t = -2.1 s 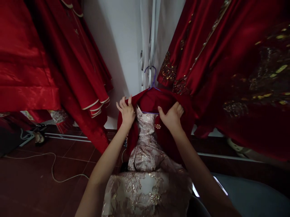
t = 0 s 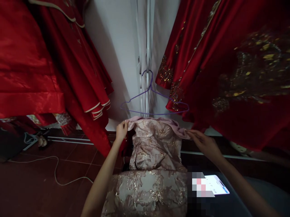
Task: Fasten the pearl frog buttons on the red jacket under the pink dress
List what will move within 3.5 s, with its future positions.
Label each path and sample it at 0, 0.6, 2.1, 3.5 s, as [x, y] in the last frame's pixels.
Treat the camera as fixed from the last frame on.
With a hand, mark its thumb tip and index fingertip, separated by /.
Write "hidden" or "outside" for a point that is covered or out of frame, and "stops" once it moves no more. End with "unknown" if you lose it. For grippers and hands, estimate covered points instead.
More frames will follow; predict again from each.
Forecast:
red jacket with pearl frog buttons: [127, 145] [127, 145] [127, 145] [119, 124]
pink brocade dress: [155, 158] [155, 156] [153, 155] [151, 152]
left hand: [128, 121]/[129, 124] [157, 121]/[159, 119] [121, 112]/[123, 113] [133, 97]/[131, 99]
right hand: [190, 136]/[186, 133] [201, 115]/[198, 113] [181, 99]/[181, 99] [180, 101]/[180, 101]

